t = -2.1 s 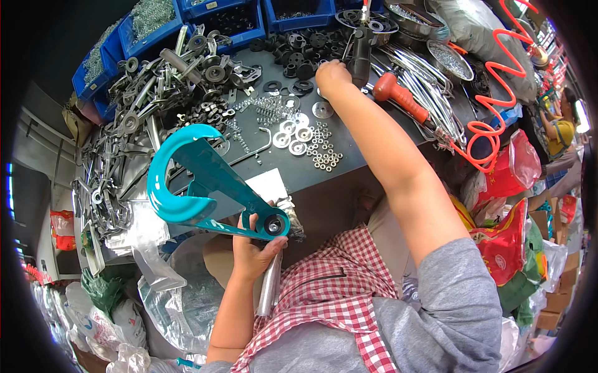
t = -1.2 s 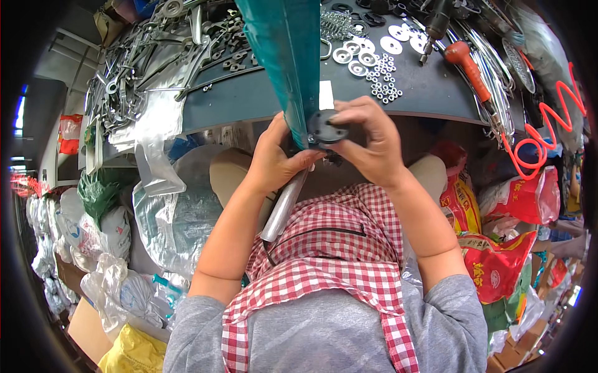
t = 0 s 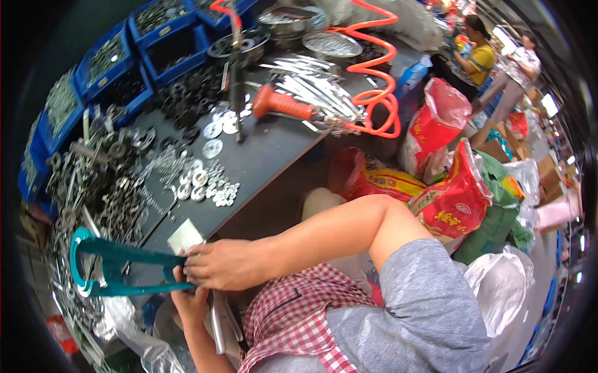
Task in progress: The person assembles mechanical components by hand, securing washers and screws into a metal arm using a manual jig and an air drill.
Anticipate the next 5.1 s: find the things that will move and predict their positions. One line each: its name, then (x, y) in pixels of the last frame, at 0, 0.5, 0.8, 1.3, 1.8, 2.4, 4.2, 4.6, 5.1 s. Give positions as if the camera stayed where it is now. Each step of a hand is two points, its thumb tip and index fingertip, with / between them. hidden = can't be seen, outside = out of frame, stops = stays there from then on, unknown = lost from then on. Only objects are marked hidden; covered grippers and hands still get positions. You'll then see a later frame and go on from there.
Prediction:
teal caulking gun: (131, 266) (131, 263) (132, 249) (133, 254) (125, 267) (139, 224) (162, 229) (154, 223) (130, 243)
orange air drill: (280, 104) (280, 104) (280, 104) (280, 104) (280, 104) (271, 101) (204, 189) (189, 201) (162, 234)
left hand: (206, 281)/(182, 261) (200, 278)/(179, 259) (196, 272)/(174, 254) (198, 274)/(177, 255) (194, 278)/(174, 258) (209, 275)/(186, 254) (211, 275)/(189, 260) (214, 274)/(189, 259) (224, 281)/(184, 257)
right hand: (210, 282)/(201, 277) (215, 283)/(210, 273) (206, 276)/(202, 272) (210, 280)/(208, 278) (208, 292)/(201, 282) (272, 121)/(267, 101) (226, 234)/(218, 201) (206, 248)/(198, 214) (171, 274)/(185, 243)

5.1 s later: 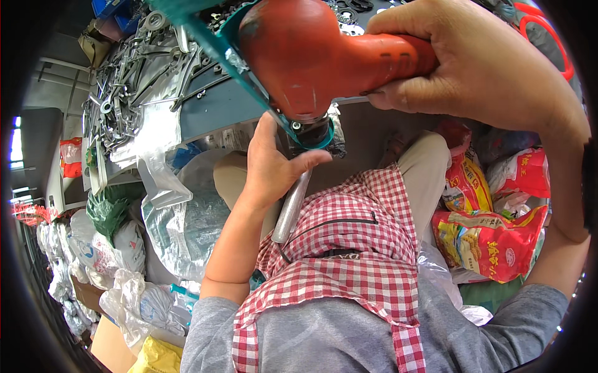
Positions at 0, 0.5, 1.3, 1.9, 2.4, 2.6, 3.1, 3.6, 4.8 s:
teal caulking gun: (234, 61) (221, 50) (224, 41) (225, 50) (225, 38) (215, 40) (225, 43) (228, 42) (234, 49)
black plastic disc with holes: (312, 133) (307, 133) (319, 131) (326, 135) (325, 130) (319, 133) (317, 128) (320, 127) (331, 139)
orange air drill: (322, 58) (298, 50) (336, 35) (357, 56) (309, 52) (358, 14) (321, 36) (342, 29) (571, 175)
left hand: (328, 160)/(293, 108) (112, 120)/outside (244, 72)/outside (261, 86)/outside (248, 125)/outside (243, 77)/outside (252, 82)/outside (266, 68)/outside (322, 93)/outside
right hand: (339, 103)/(363, 83) (372, 105)/(424, 104) (380, 103)/(436, 106) (394, 129)/(452, 135) (200, 210)/(307, 176) (359, 109)/(417, 104) (366, 119)/(382, 97) (368, 102)/(416, 102) (376, 114)/(412, 105)

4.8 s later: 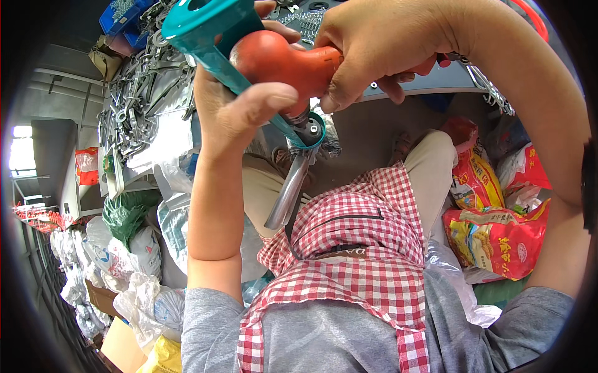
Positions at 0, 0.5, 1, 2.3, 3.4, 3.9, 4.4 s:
teal caulking gun: (227, 63) (250, 64) (258, 57) (159, 161) (273, 74) (261, 72) (260, 79)
black plastic disc with holes: (310, 131) (310, 131) (308, 130) (273, 177) hidden hidden hidden
orange air drill: (285, 67) (437, 36) (453, 37) (457, 27) stops
left hand: (287, 91)/(263, 9) (308, 105)/(290, 66) (307, 110)/(303, 63) (130, 169)/(151, 116) (305, 99)/(291, 74) (144, 223)/(150, 219) (319, 105)/(304, 52)
right hand: (339, 104)/(381, 95) (465, 57)/(451, 30) (456, 48)/(464, 34) (369, 73)/(372, 64) (293, 65)/(263, 16) (302, 67)/(268, 24) outside

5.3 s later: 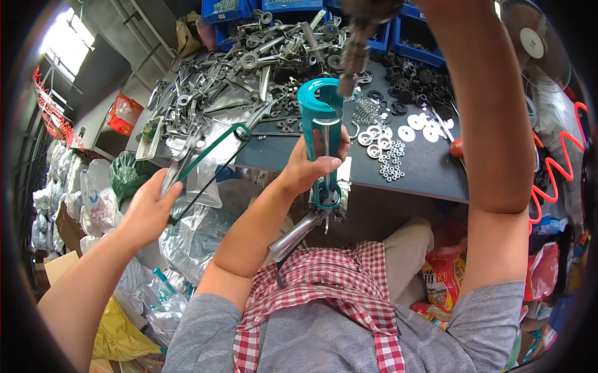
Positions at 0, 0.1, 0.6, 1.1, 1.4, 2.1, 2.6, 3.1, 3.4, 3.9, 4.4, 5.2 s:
teal caulking gun: (323, 135) (319, 137) (321, 135) (318, 137) (317, 137) (311, 139) (316, 139) (231, 192) (210, 203) (293, 197) (345, 201) (333, 203)
black plastic disc with holes: (327, 194) (324, 196) (327, 196) (330, 194) (327, 195) (324, 195) (326, 195) (302, 215) hidden hidden hidden hidden
black pneumatic screwdriver: (366, 14) (333, 25) (316, 30) (325, 28) (315, 35) (305, 53) (445, 99) (453, 111) stops
steel push rod: (326, 145) (322, 143) (326, 141) (324, 146) (323, 145) (317, 151) (320, 152) (234, 195) (214, 203) (305, 181) (347, 197) (337, 200)
round metal plunger washer: (326, 119) (322, 118) (325, 113) (322, 115) (322, 117) (316, 126) (317, 124) (157, 157) (124, 171) hidden hidden hidden
left hand: (335, 164)/(342, 137) (335, 164)/(342, 137) (333, 162)/(342, 137) (334, 162)/(342, 137) (334, 164)/(341, 137) (330, 166)/(334, 140) (337, 171)/(344, 139) (208, 204)/(223, 163) (166, 200)/(169, 172) (291, 229)/(280, 186) (156, 128)/(150, 126) (191, 198)/(198, 193)

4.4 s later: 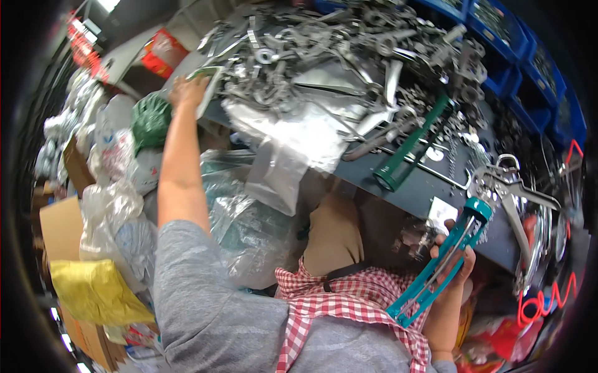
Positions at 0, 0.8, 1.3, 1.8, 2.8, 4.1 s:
teal caulking gun: (447, 259) (439, 260) (421, 271) (423, 245) (369, 276) (377, 271)
steel push rod: (450, 256) (443, 259) (433, 257) (422, 254) hidden hidden
clear plastic bag: (278, 174) (269, 174) (286, 255) (355, 241) (325, 241) (418, 198)
left hand: (206, 79)/(198, 74) (246, 188)/(256, 183) (284, 282)/(292, 273) (320, 197)/(341, 201) (324, 176)/(317, 179) (358, 230)/(370, 224)
right hand: (469, 248)/(457, 215) (463, 245)/(456, 208) (422, 280)/(410, 236) (427, 240)/(416, 211) (348, 267)/(353, 244) (364, 243)/(369, 218)

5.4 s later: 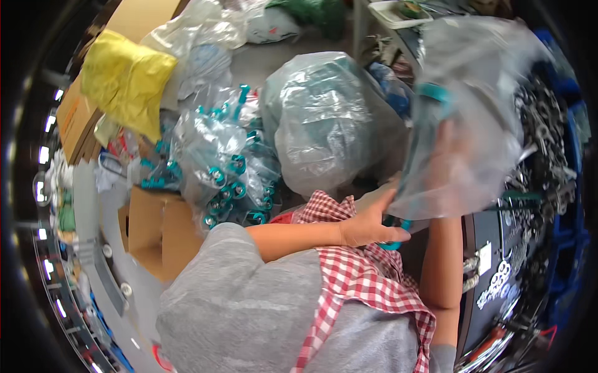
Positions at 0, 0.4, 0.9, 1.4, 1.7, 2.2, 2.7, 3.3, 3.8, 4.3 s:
teal caulking gun: (419, 159) (203, 134) hidden hidden hidden hidden hidden hidden hidden hidden
clear plastic bag: (462, 121) (199, 117) hidden hidden hidden hidden hidden hidden hidden hidden
metal trigger handle assembly: (501, 172) (501, 172) (501, 172) (523, 161) (514, 105) (438, 187) (440, 174) (483, 192) (489, 203) (490, 184)
black ring washer: hidden hidden hidden hidden hidden hidden hidden (516, 277) (514, 277) (523, 266)
left hand: (393, 217)/(394, 180) (197, 140)/(199, 143) (440, 138)/(451, 120) (521, 161)/(520, 152) (507, 83)/(513, 90) (431, 187)/(440, 173) (430, 161)/(429, 173) (472, 186)/(466, 189) (481, 199)/(473, 199) (483, 181)/(475, 180)
right hand: (424, 154)/(437, 133) (438, 213)/(451, 196) (480, 225)/(492, 218) (475, 207)/(484, 203) (483, 235)/(493, 224) (488, 232)/(498, 224) (546, 232)/(548, 228) (511, 277)/(515, 274) (511, 277)/(514, 278) (525, 268)/(526, 267)

